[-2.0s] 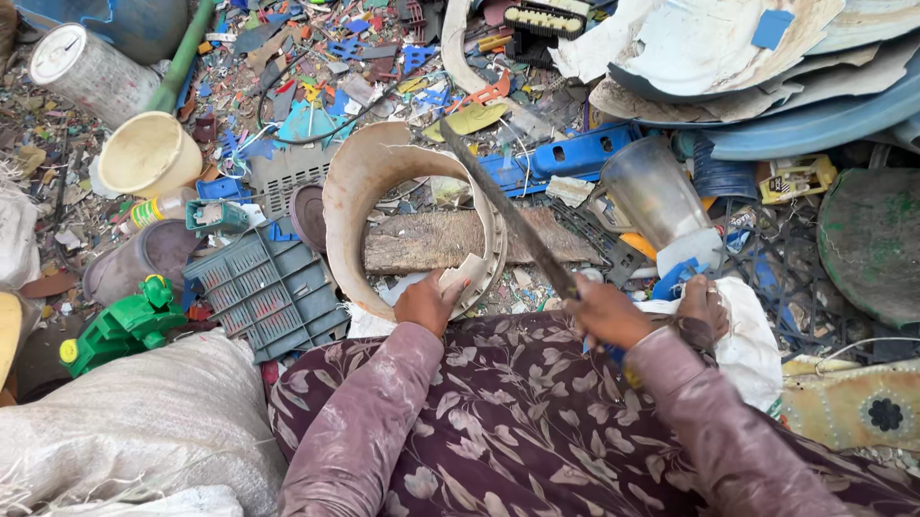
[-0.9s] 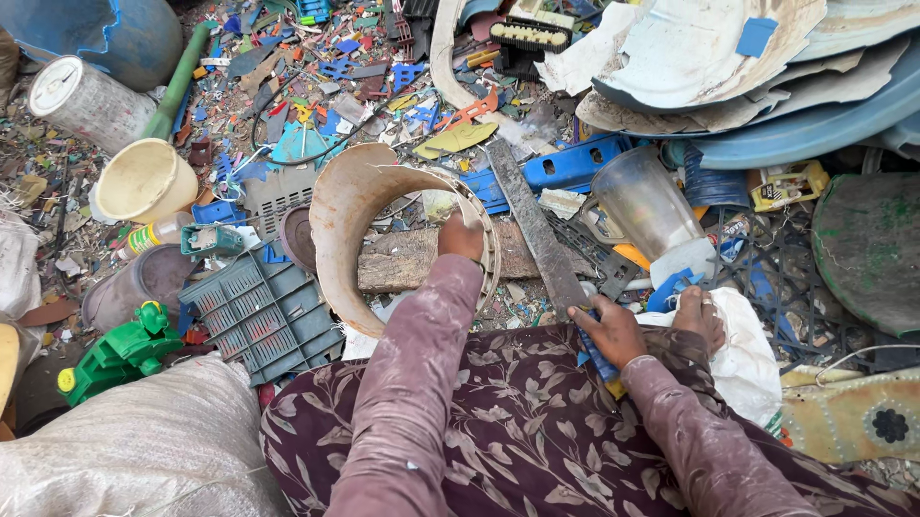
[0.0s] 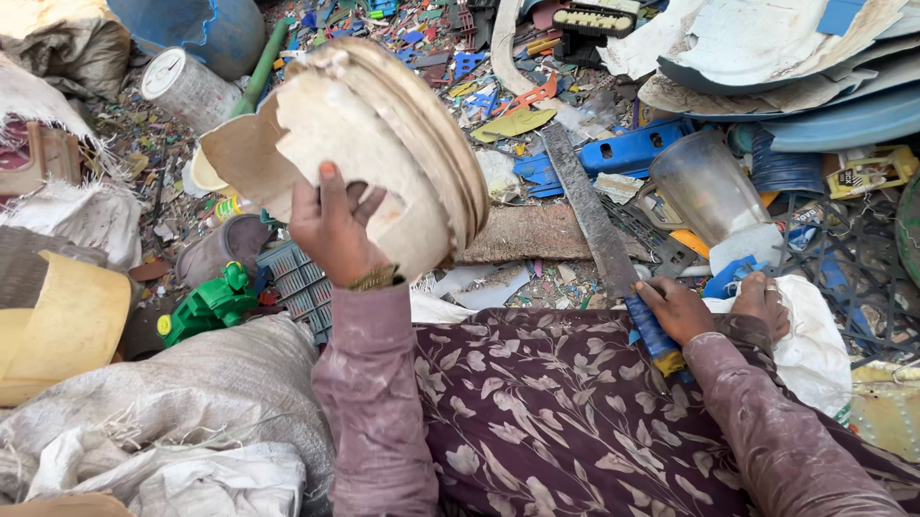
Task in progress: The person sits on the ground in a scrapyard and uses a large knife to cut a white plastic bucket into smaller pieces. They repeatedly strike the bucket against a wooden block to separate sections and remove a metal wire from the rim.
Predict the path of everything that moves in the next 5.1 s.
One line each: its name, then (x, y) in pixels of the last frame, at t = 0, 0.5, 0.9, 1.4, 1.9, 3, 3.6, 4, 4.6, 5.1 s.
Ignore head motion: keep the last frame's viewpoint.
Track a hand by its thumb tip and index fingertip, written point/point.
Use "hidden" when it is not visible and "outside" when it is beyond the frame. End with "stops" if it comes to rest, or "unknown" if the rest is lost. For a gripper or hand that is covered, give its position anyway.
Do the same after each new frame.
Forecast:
broken white plastic bucket: (367, 158) (474, 84) (460, 83) (470, 75) (440, 107) (438, 106) (395, 137) (467, 117) (500, 152) (474, 167)
large knife with blue handle: (607, 251) (611, 247) (607, 250) (606, 246) (610, 241) (638, 220) (633, 223) (636, 224) (631, 219) (594, 203)
left hand: (338, 166)/(344, 166) (450, 168)/(434, 103) (433, 166)/(420, 110) (467, 131)/(458, 124) (470, 146)/(458, 141) (484, 154)/(472, 155) (443, 218)/(442, 205) (419, 192)/(436, 178) (502, 195)/(490, 192) (522, 204)/(501, 202)
right hand: (640, 288)/(648, 287) (639, 285)/(644, 286) (636, 286)/(643, 291) (632, 288)/(640, 294) (621, 291)/(627, 286) (634, 281)/(638, 277) (627, 283)/(638, 283) (627, 284)/(639, 282) (624, 282)/(631, 278) (589, 269)/(594, 268)

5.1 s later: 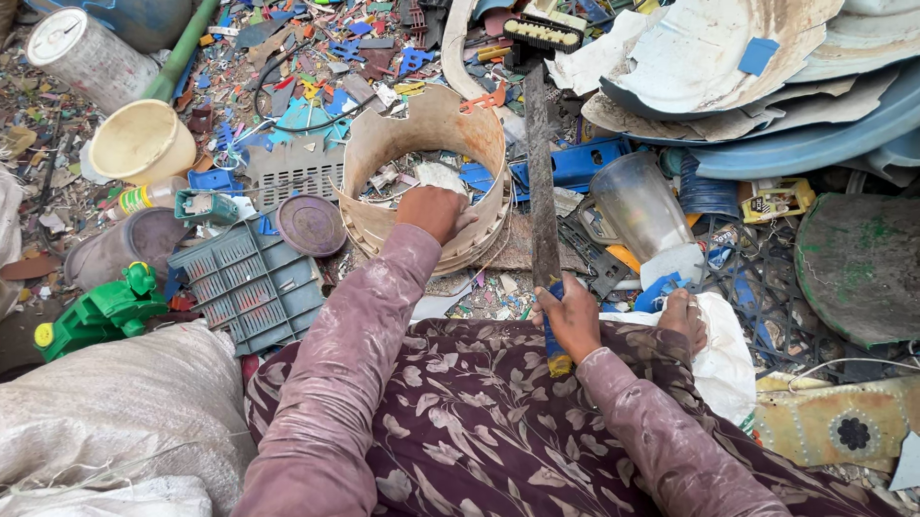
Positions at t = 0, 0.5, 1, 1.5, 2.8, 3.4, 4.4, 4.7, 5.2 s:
broken white plastic bucket: (425, 180) (418, 178) (415, 177) (405, 179) (397, 198) (400, 207) stops
large knife with blue handle: (545, 223) (526, 224) (752, 73) (523, 220) (525, 156) (500, 240) (519, 204) (491, 202) (586, 133)
left hand: (474, 220)/(453, 216) (477, 222)/(459, 218) (477, 221)/(459, 219) (458, 210)/(456, 210) (467, 235)/(456, 222) (465, 234)/(447, 231) (458, 240)/(453, 236) (471, 253)/(459, 240) (464, 247)/(449, 243)
right hand: (539, 288)/(543, 287) (531, 284)/(536, 276) (640, 178)/(676, 153) (529, 276)/(534, 275) (522, 242)/(526, 233) (519, 259)/(538, 241) (527, 251)/(541, 235) (519, 278)/(529, 273) (564, 222)/(570, 219)

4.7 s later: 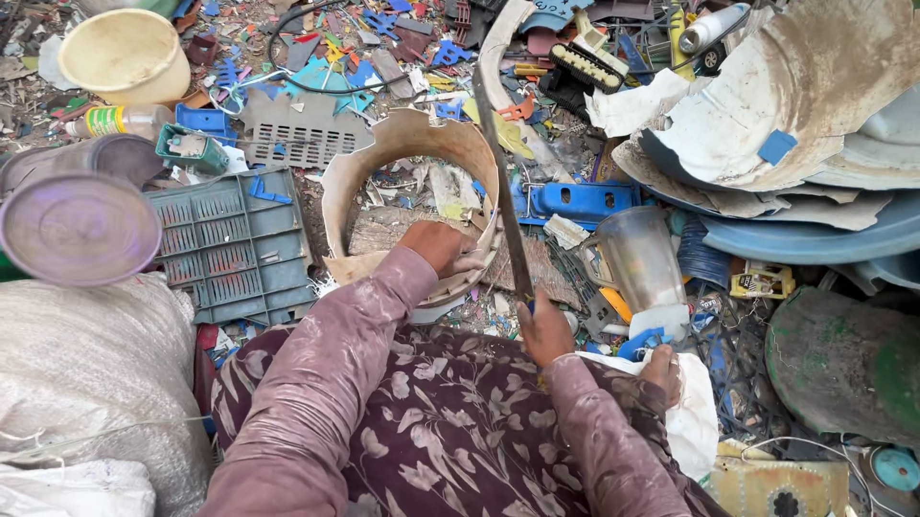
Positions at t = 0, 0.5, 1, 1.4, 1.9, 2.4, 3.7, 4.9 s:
large knife with blue handle: (510, 223) (651, 193) (508, 232) (543, 276) (603, 206) (532, 313) (606, 214) (528, 296)
left hand: (481, 270)/(469, 253) (474, 262)/(459, 254) (459, 263)/(459, 259) (466, 257)/(458, 250) (464, 250)/(459, 250) (490, 264)/(479, 254) (466, 272)/(449, 268) (465, 268)/(440, 262)
right hand: (520, 306)/(530, 303) (605, 272)/(608, 270) (525, 318)/(538, 306) (538, 316)/(539, 315) (573, 301)/(577, 291) (531, 369)/(533, 341) (564, 338)/(584, 323) (538, 363)/(536, 336)

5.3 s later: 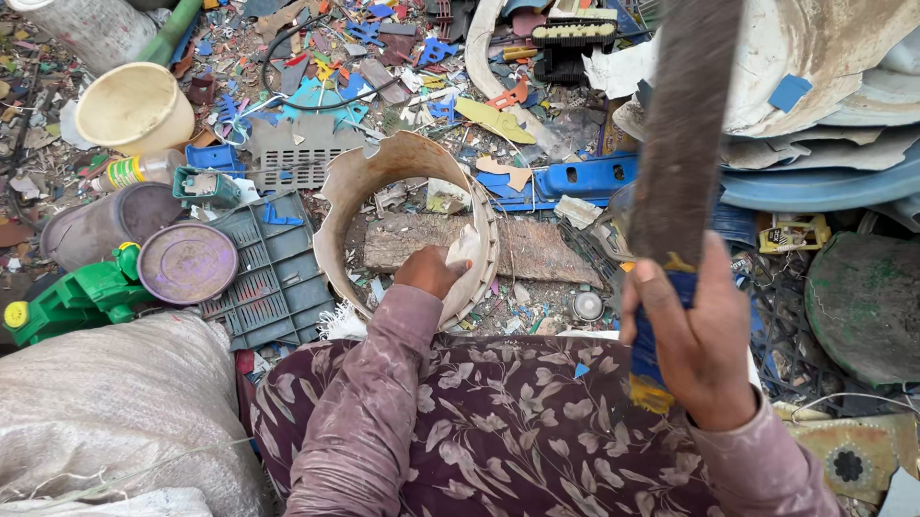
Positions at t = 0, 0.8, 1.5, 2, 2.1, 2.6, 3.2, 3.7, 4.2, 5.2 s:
broken white plastic bucket: (405, 230) (404, 244) (406, 249) (405, 250) (407, 252) (431, 264) (458, 263) (456, 265) (458, 260) (441, 259)
large knife with blue handle: (678, 180) (684, 185) (565, 285) (576, 277) (577, 285) (627, 378) stops
left hand: (469, 264)/(447, 265) (466, 271)/(453, 272) (464, 276)/(454, 272) (490, 235)/(449, 212) (491, 219)/(451, 206) (491, 274)/(489, 255) (525, 306)/(520, 287) (532, 317)/(528, 286) (522, 307)/(511, 292) (522, 290)/(511, 285)
right hand: (642, 272)/(649, 256) (649, 261)/(649, 244) (567, 330)/(559, 313) (586, 327)/(599, 328) (584, 328)/(597, 326) (610, 285)/(615, 271) (574, 265)/(566, 256) (562, 262)/(548, 282) (566, 260)/(556, 287) (553, 235)/(547, 260)

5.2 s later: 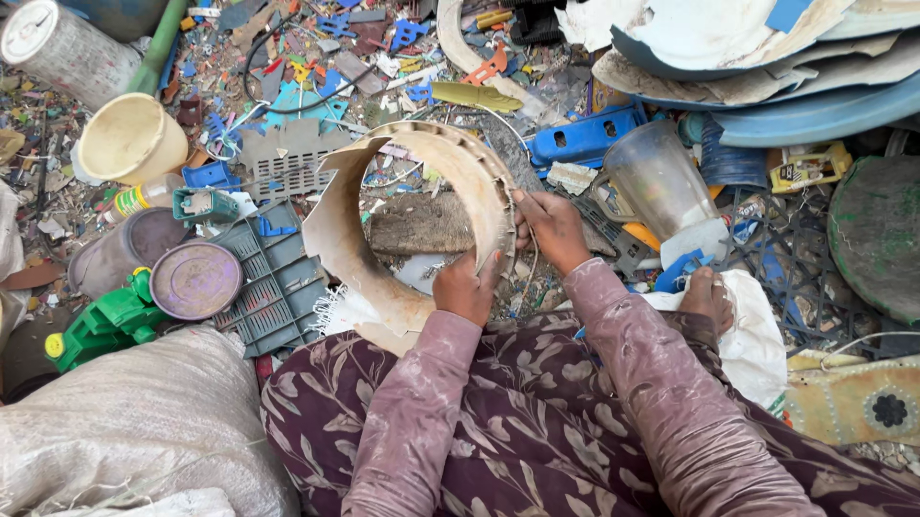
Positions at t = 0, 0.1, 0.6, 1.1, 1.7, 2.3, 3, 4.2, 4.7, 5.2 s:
broken white plastic bucket: (411, 233) (392, 223) (378, 208) (491, 182) (474, 125) (480, 264) (495, 284) (485, 229) (464, 143) (469, 134)
left hand: (496, 252)/(487, 249) (481, 244)/(472, 238) (534, 289)/(517, 240) (451, 171)/(430, 122) (479, 142)/(461, 166) (442, 183)/(442, 159) (461, 197)/(470, 177) (442, 228)/(374, 167) (470, 187)/(456, 186) (476, 138)/(458, 140)
right hand: (517, 193)/(516, 219) (493, 178)/(497, 202) (443, 170)/(479, 166) (513, 195)/(530, 193) (515, 154)/(522, 159) (519, 198)/(528, 181) (511, 187)/(523, 177) (506, 213)/(523, 215) (475, 276)/(502, 269) (481, 233)/(511, 249)

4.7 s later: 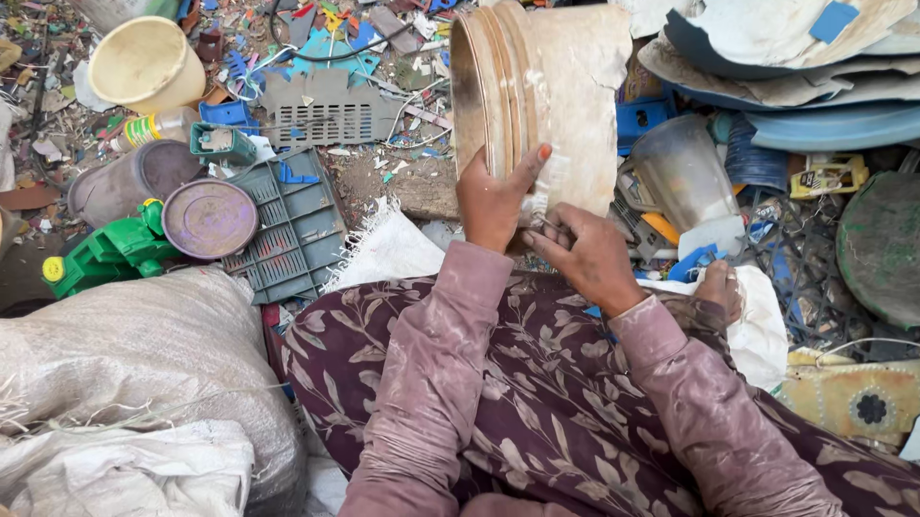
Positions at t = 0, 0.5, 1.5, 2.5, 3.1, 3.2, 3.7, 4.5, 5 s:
broken white plastic bucket: (539, 115) (541, 108) (547, 68) (553, 113) (521, 155) (519, 144) (514, 151) (536, 125) (581, 181)
left hand: (541, 156)/(520, 157) (553, 111)/(526, 114) (595, 42)/(566, 30) (598, 153)/(593, 137) (602, 170)/(566, 169) (595, 169)/(563, 171) (554, 192)/(539, 188) (433, 216)/(428, 216) (543, 195)/(479, 152)
right hand: (528, 244)/(552, 242) (535, 206)/(561, 224) (629, 99)/(631, 112) (605, 171)/(613, 166) (602, 188)/(613, 182) (598, 187)/(611, 183) (565, 221)/(591, 211) (700, 180)/(704, 208) (740, 210)/(767, 220)

